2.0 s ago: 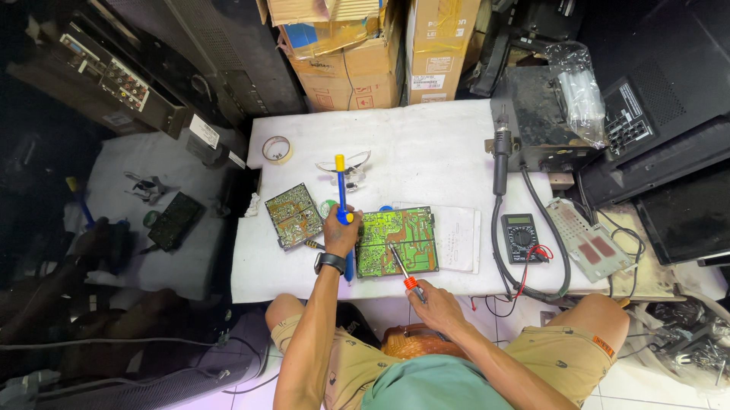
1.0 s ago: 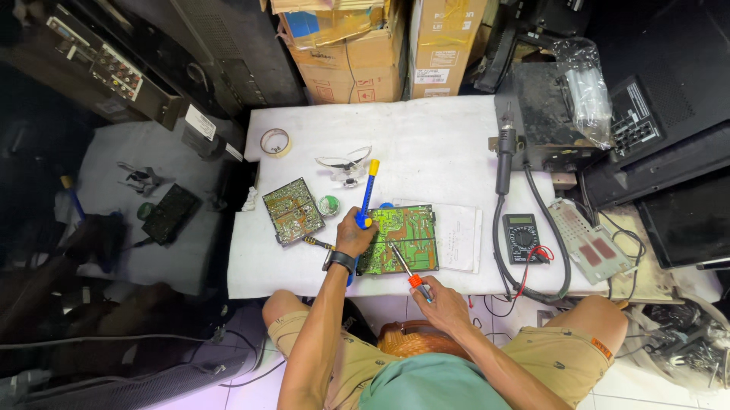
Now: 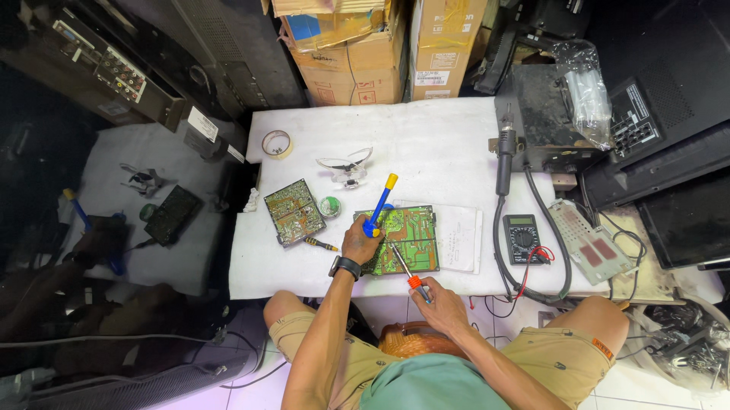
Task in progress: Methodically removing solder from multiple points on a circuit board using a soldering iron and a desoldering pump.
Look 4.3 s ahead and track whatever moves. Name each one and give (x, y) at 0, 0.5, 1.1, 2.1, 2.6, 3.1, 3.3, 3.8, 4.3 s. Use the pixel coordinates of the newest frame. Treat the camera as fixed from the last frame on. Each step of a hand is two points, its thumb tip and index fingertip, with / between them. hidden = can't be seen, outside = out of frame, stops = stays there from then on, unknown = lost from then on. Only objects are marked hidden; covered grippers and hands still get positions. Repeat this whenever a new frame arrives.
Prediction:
blue and yellow desoldering pump: (372, 228) (373, 228) (373, 228) (342, 217) (352, 221) (350, 223) (351, 226) (348, 227) (344, 224)
orange-handled soldering iron: (415, 284) (410, 285) (403, 289) (419, 282) (422, 278) (431, 265) (432, 261) (433, 252) (436, 246)
left hand: (385, 233)/(376, 228) (385, 234)/(376, 228) (386, 235)/(376, 228) (358, 201)/(349, 205) (369, 208)/(358, 211) (367, 210)/(357, 214) (367, 212)/(357, 216) (364, 211)/(354, 215) (360, 209)/(351, 214)
right hand: (414, 293)/(418, 290) (407, 295)/(410, 294) (397, 295)/(402, 296) (416, 294)/(418, 286) (422, 289)/(422, 278) (434, 272)/(436, 260) (436, 269)/(436, 255) (436, 259)/(438, 248) (439, 253)/(441, 244)

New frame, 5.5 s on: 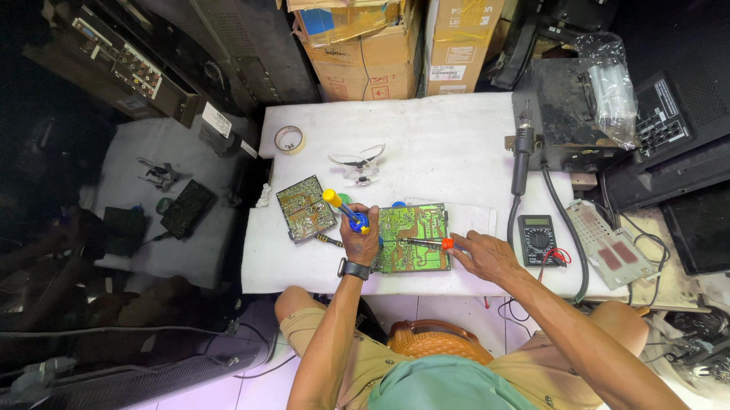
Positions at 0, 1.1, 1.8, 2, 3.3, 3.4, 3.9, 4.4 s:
blue and yellow desoldering pump: (357, 221) (362, 220) (361, 219) (361, 220) (358, 220) (359, 219) (370, 205) (375, 202)
left hand: (374, 207)/(366, 211) (381, 206)/(370, 211) (378, 206)/(368, 210) (378, 206)/(369, 210) (375, 206)/(366, 211) (376, 205)/(367, 210) (390, 204)/(376, 197) (393, 200)/(382, 194)

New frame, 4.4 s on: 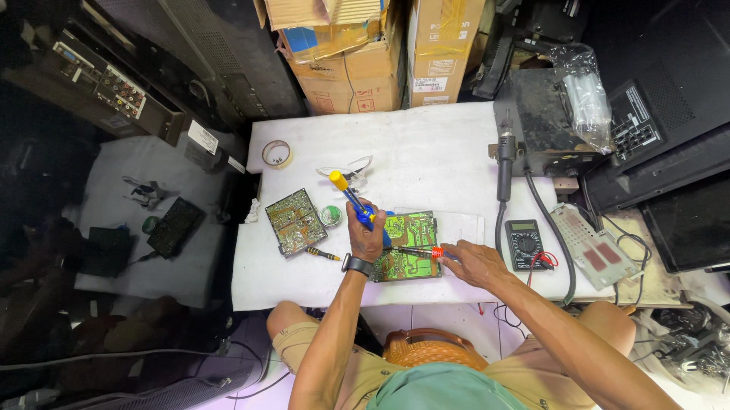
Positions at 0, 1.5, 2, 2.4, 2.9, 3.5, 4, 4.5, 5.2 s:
blue and yellow desoldering pump: (364, 213) (367, 226) (367, 221) (376, 230) stops
orange-handled soldering iron: (439, 253) (468, 285) (460, 279) (450, 268) (447, 257) (447, 255) (444, 260) (440, 267) (437, 272)
left hand: (381, 210)/(370, 205) (382, 236)/(369, 230) (380, 231)/(370, 225) (393, 241)/(381, 233) stops
right hand: (442, 257)/(443, 248) (473, 290)/(473, 285) (464, 285)/(466, 277) (454, 274)/(455, 265) (452, 262)/(451, 252) (451, 261)/(450, 250) (448, 264)/(450, 257) (443, 268)/(445, 264) (441, 275)/(442, 281)

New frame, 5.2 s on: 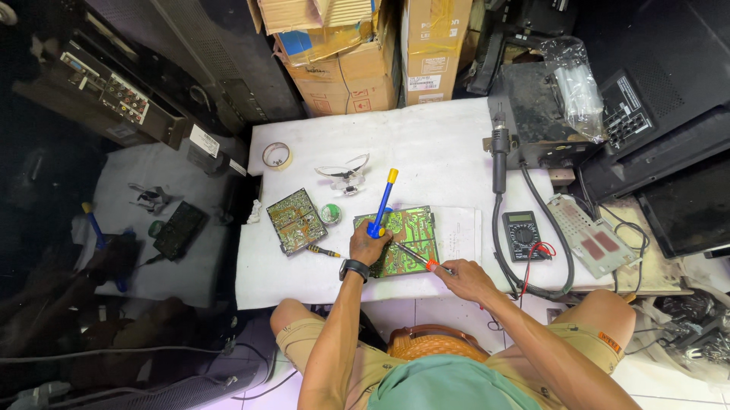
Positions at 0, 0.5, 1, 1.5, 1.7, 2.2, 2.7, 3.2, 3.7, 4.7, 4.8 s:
orange-handled soldering iron: (433, 265) (433, 263) (438, 258) (437, 257) (438, 255) (440, 246) (441, 246) (446, 250) (443, 251) (422, 281) (420, 281)
left hand: (393, 234)/(380, 231) (393, 236)/(382, 232) (382, 228)/(370, 227) (375, 230)/(364, 228) (375, 231)/(364, 228) (375, 230)/(364, 228) (380, 229)/(370, 226) (379, 233)/(370, 226) (385, 239)/(379, 231) (385, 240)/(372, 237) (386, 238)/(373, 235)
right hand: (437, 267)/(439, 274) (434, 265)/(437, 274) (440, 261)/(443, 262) (439, 260)/(442, 257) (440, 258)/(444, 254) (442, 252)/(444, 244) (442, 250)/(444, 240) (447, 257)/(451, 248) (444, 255)/(449, 247) (427, 284)/(421, 298) (423, 283)/(418, 296)

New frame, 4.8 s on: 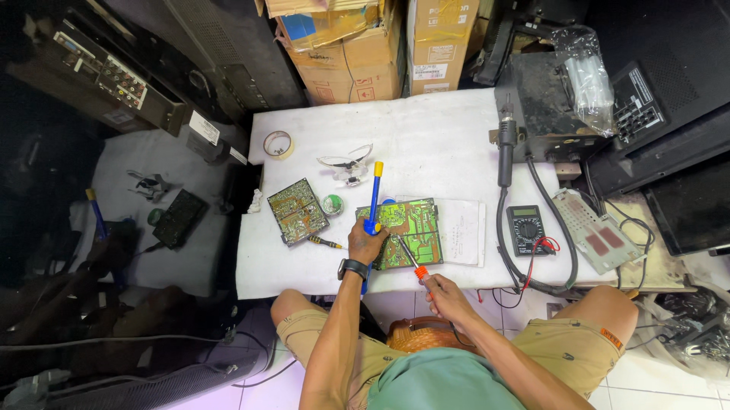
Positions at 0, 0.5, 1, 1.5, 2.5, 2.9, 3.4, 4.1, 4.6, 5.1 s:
blue and yellow desoldering pump: (371, 225) (371, 226) (374, 226) (375, 227) (358, 219) (354, 223) (354, 232) (352, 236) (354, 239) (355, 242)
left hand: (388, 231)/(375, 228) (388, 231)/(375, 229) (390, 230)/(378, 228) (391, 232)/(378, 228) (372, 223)/(362, 220) (368, 223)/(358, 222) (371, 228)/(364, 230) (370, 230)/(363, 232) (371, 233)/(365, 235) (371, 235)/(356, 235)

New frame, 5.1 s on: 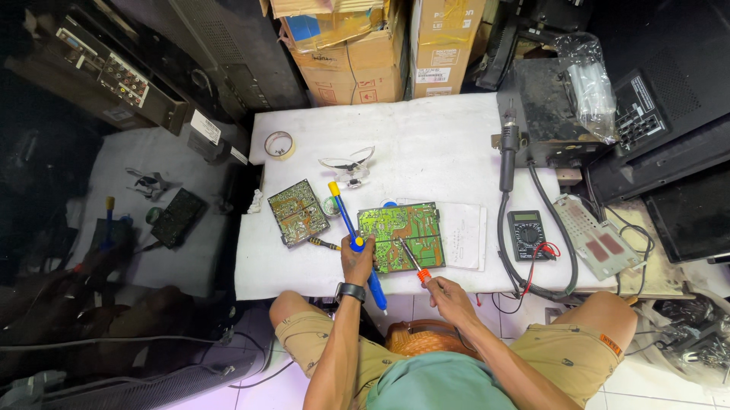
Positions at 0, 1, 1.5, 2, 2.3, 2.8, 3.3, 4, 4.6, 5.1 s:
blue and yellow desoldering pump: (357, 244) (362, 235) (406, 283) (441, 283) (448, 284) (458, 280) (349, 215) (359, 218) stops
orange-handled soldering iron: (425, 277) (442, 259) (467, 230) (508, 226) (511, 218) (507, 214) (446, 258) (421, 283) (418, 283) (423, 277)
left hand: (374, 237)/(359, 237) (376, 245)/(367, 228) (401, 290)/(404, 276) (438, 271)/(441, 272) (451, 275)/(456, 276) (469, 281)/(482, 271) (372, 213)/(357, 205) (373, 218)/(363, 207) stops
right hand: (428, 279)/(425, 294) (445, 263)/(439, 273) (472, 233)/(457, 235) (513, 225)/(494, 228) (518, 219)/(496, 222) (515, 217)/(491, 218) (451, 259)/(440, 272) (424, 284)/(421, 303) (418, 286)/(420, 303) (426, 283)/(425, 297)

